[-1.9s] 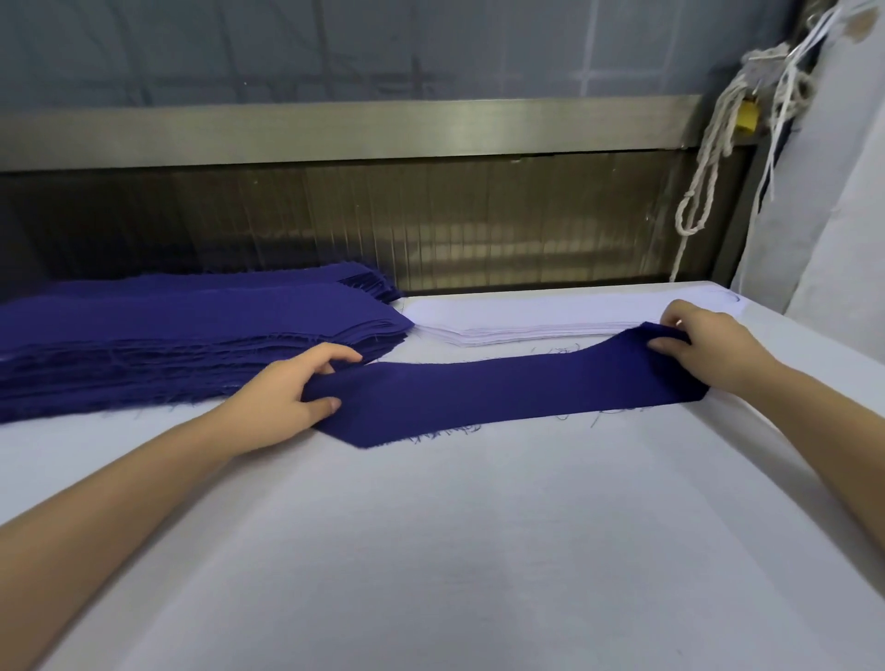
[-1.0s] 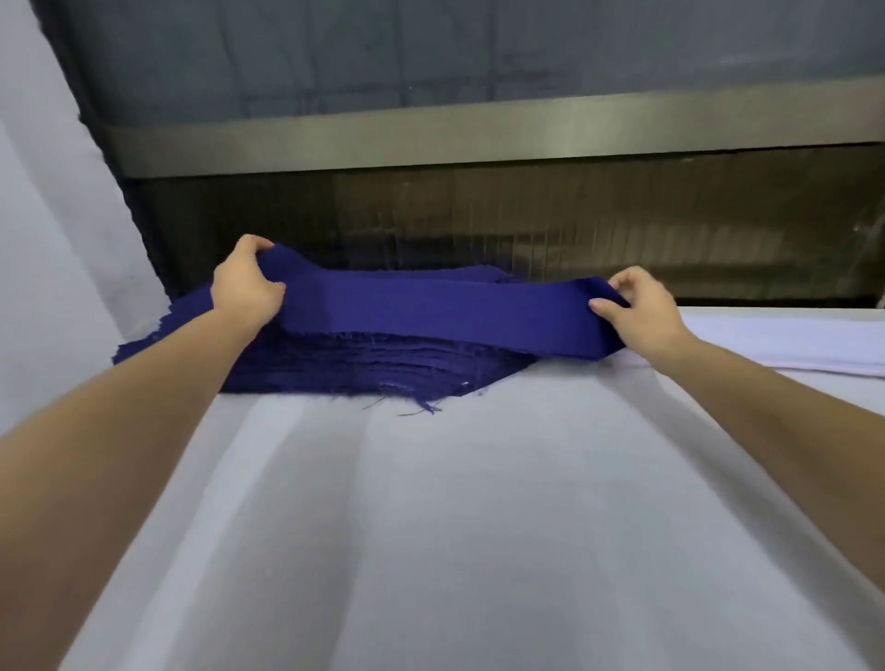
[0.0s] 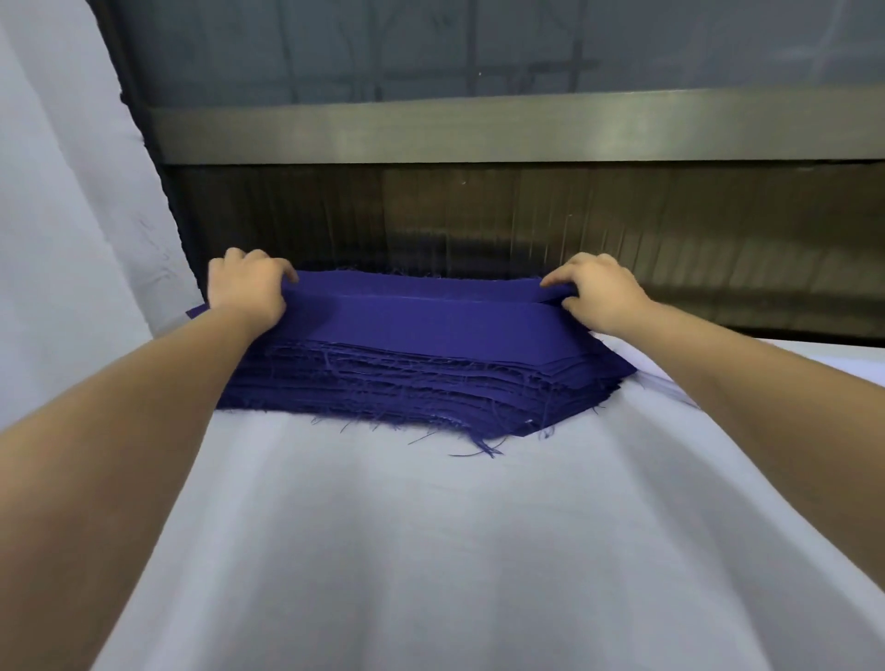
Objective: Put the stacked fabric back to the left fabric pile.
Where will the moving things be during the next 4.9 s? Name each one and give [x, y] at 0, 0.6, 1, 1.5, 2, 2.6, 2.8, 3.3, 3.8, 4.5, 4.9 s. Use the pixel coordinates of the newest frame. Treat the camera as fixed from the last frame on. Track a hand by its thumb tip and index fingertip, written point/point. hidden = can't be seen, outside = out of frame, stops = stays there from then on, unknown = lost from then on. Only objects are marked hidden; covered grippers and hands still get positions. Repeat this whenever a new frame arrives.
dark blue layered fabric piece: [412, 327] [394, 323] stops
dark blue fabric strip: [412, 286] [374, 281] [391, 280] [438, 264] [554, 316] [644, 429] [657, 438] [652, 438] [748, 485] [764, 490] [781, 488]
left hand: [270, 288]/[291, 272] [469, 281]/[460, 280] [493, 279]/[477, 235] [400, 254]/[407, 244] [515, 305]/[511, 309] [641, 465]/[643, 458] [653, 469]/[662, 469] [602, 433]/[632, 418] [630, 466]/[652, 449] [632, 465]/[646, 446] [628, 442]/[645, 434]
right hand: [568, 295]/[540, 278] [535, 284]/[529, 283] [527, 230]/[517, 233] [598, 224]/[585, 225] [796, 344]/[769, 343] outside outside [818, 479]/[772, 448] [870, 468]/outside [859, 423]/[869, 420] [731, 372]/[707, 367]

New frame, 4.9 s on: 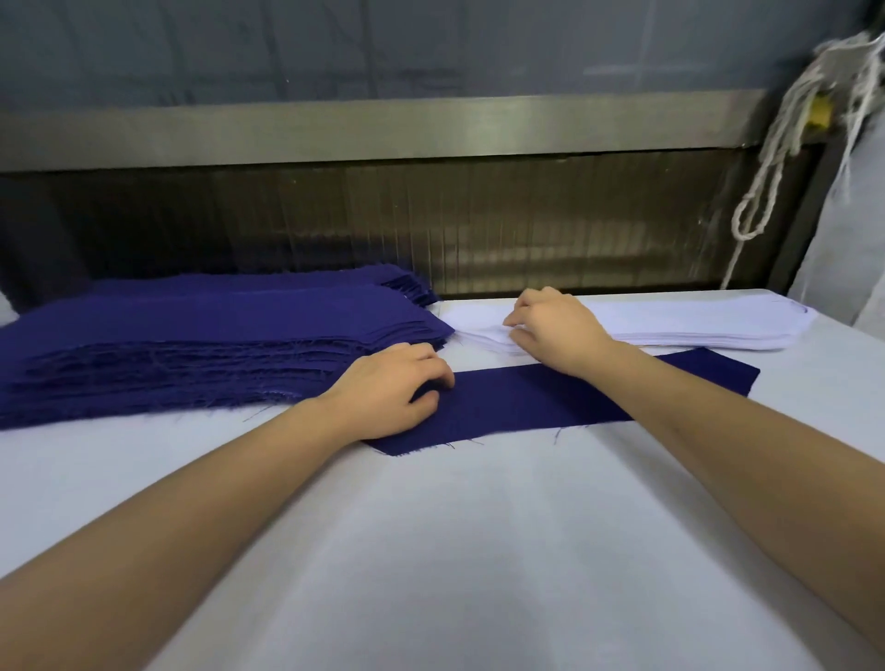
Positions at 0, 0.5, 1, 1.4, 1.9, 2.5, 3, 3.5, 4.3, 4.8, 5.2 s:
white fabric strip: [629, 318] [640, 314] [643, 311] [650, 307] [634, 297] [556, 309] [551, 358] [551, 394] [555, 392] [558, 394] [561, 396]
left hand: [436, 386]/[453, 379] [443, 378]/[481, 377] [490, 321]/[506, 282] [503, 277]/[479, 243] [475, 272]/[475, 273] [400, 306]/[392, 276] [390, 353]/[399, 321] [367, 374]/[385, 341] [369, 385]/[388, 358] [379, 385]/[395, 360] [383, 396]/[403, 368]
right hand: [516, 320]/[505, 321] [523, 312]/[522, 318] [522, 292]/[518, 301] [530, 284]/[523, 291] [539, 282]/[535, 267] [613, 299]/[623, 286] [688, 335]/[697, 290] [723, 366]/[683, 330] [726, 363]/[699, 330] [738, 351]/[726, 327] [743, 362]/[725, 335]

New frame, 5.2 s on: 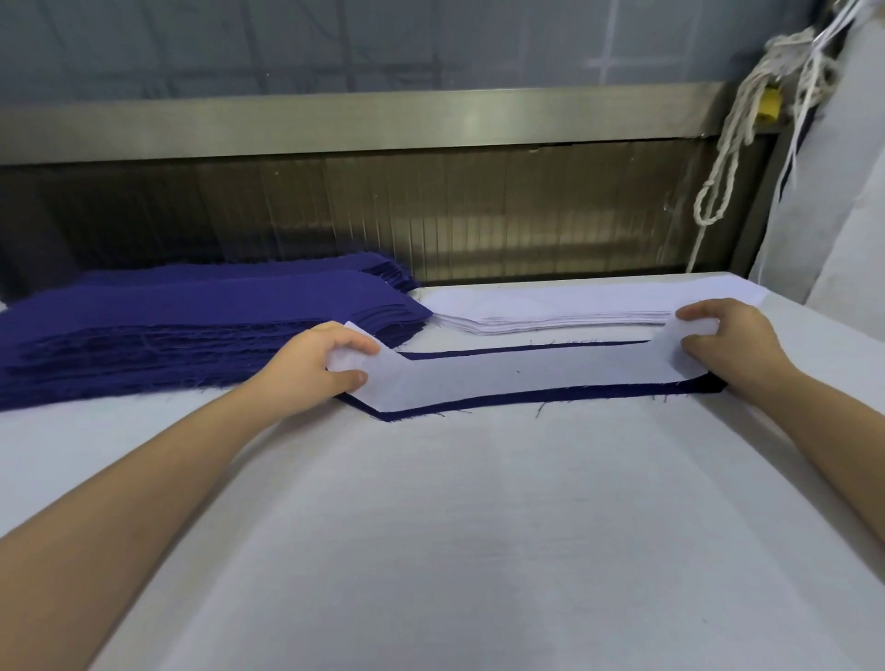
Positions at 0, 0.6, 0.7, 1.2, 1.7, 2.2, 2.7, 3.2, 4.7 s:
white fabric strip: [588, 299] [588, 299] [588, 299] [588, 299] [588, 299] [588, 299] [588, 299] [594, 294] [535, 304]
left hand: [364, 372]/[382, 346] [370, 381]/[386, 356] [370, 381]/[386, 356] [365, 381]/[382, 351] [356, 381]/[378, 359] [354, 365]/[365, 362] [401, 313]/[414, 311] [425, 307]/[440, 300] [374, 304]/[374, 279]
right hand: [696, 336]/[681, 312] [689, 342]/[683, 311] [687, 343]/[683, 310] [692, 346]/[690, 325] [703, 348]/[708, 361] [694, 339]/[675, 340] [505, 304]/[499, 292] [516, 297]/[498, 293] [589, 292]/[588, 271]

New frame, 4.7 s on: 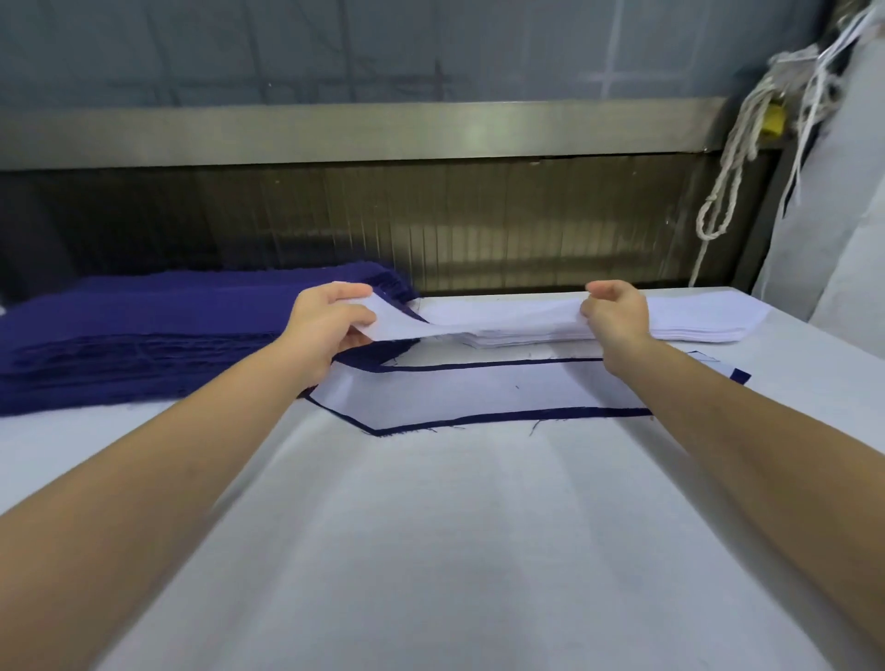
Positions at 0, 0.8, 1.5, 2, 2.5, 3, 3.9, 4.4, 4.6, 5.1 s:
white fabric strip: [532, 320] [519, 382] [519, 371] [524, 385] [525, 384] [525, 384] [525, 384] [527, 382] [497, 401] [497, 401]
left hand: [370, 316]/[371, 291] [340, 377]/[356, 344] [346, 357]/[345, 331] [346, 377]/[355, 343] [346, 381]/[358, 346] [346, 384]/[361, 346] [344, 387]/[359, 355] [344, 376]/[359, 377] [343, 346]/[359, 346] [337, 271]/[346, 265]
right hand: [589, 307]/[588, 286] [658, 345]/[644, 338] [678, 346]/[650, 341] [680, 358]/[655, 360] [696, 358]/[667, 350] [701, 352]/[670, 351] [701, 358]/[673, 353] [681, 351]/[675, 355] [635, 340]/[627, 335] [435, 290]/[417, 283]

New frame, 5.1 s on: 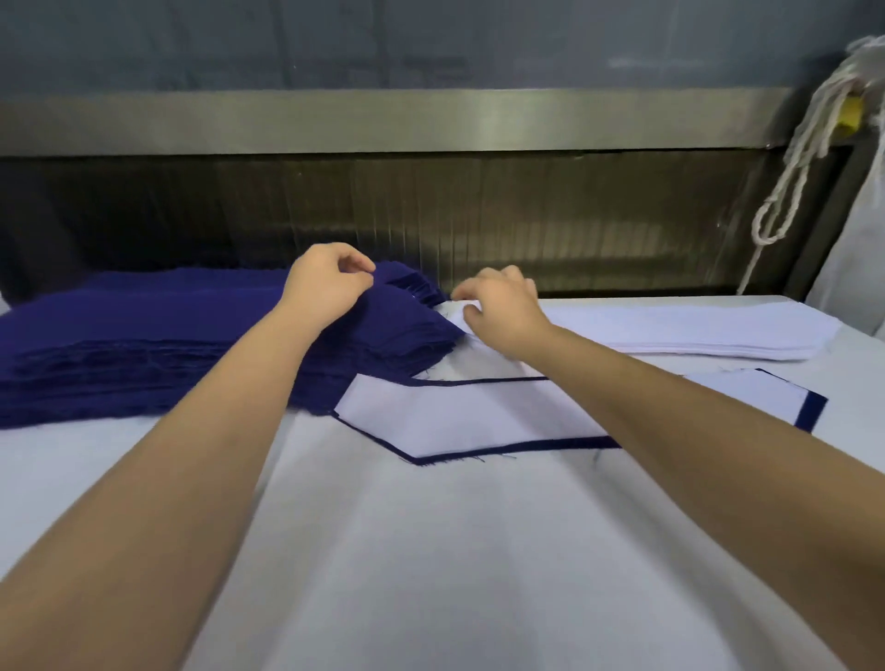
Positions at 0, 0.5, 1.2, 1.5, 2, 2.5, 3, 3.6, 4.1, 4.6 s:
dark blue fabric strip: [259, 278] [259, 278] [244, 276] [244, 276] [242, 269] [236, 271] [235, 272] [404, 279] [503, 348] [547, 384]
left hand: [366, 272]/[375, 266] [333, 279]/[341, 271] [332, 278]/[349, 276] [337, 279]/[352, 276] [338, 282]/[332, 273] [334, 273]/[330, 263] [331, 276]/[339, 271] [335, 277]/[339, 264] [343, 325]/[372, 339] [363, 363]/[385, 374]
right hand: [470, 295]/[450, 287] [399, 273]/[380, 272] [383, 247]/[375, 251] [389, 243]/[382, 245] [394, 237]/[384, 238] [382, 254]/[359, 231] [401, 253]/[395, 272] [609, 275]/[591, 291] [704, 324]/[693, 333] [718, 355]/[716, 353]

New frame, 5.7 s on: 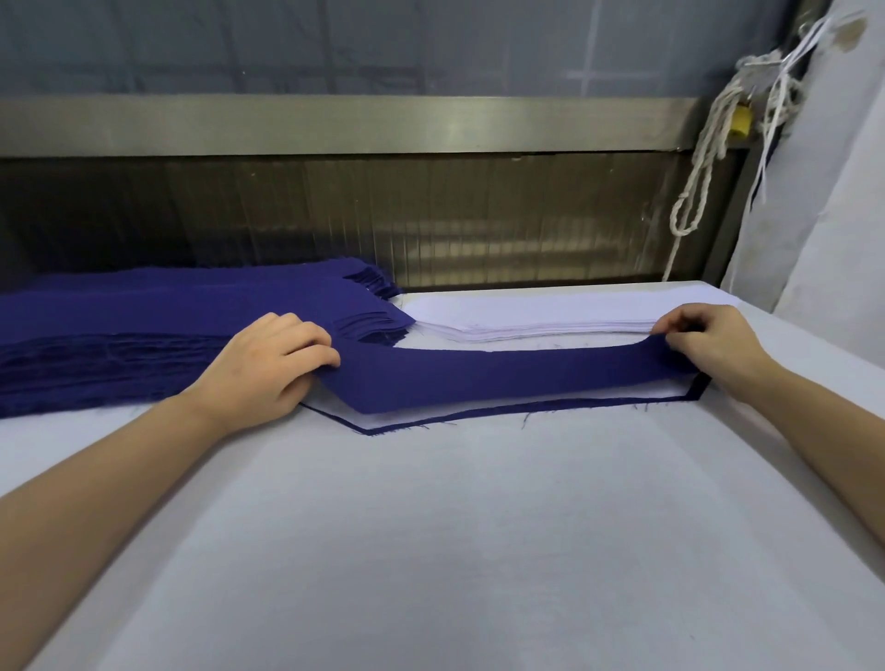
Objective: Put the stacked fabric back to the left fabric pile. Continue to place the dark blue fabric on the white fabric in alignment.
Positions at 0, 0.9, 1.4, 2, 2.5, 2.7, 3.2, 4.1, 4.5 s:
dark blue fabric strip: [498, 374] [509, 384] [508, 384] [509, 385] [504, 379] [495, 369] [414, 320] [223, 311] [215, 317]
left hand: [309, 362]/[327, 363] [307, 378]/[324, 391] [291, 378]/[318, 396] [343, 390]/[375, 357] [341, 389]/[359, 360] [331, 364]/[336, 356] [239, 292]/[233, 278] outside outside
right hand: [675, 336]/[653, 334] [671, 355]/[651, 355] [661, 350]/[657, 352] [653, 348]/[661, 340] [656, 328]/[664, 328] [656, 321]/[662, 317] [581, 300]/[583, 293] [379, 278]/[389, 259] [366, 286]/[368, 277]

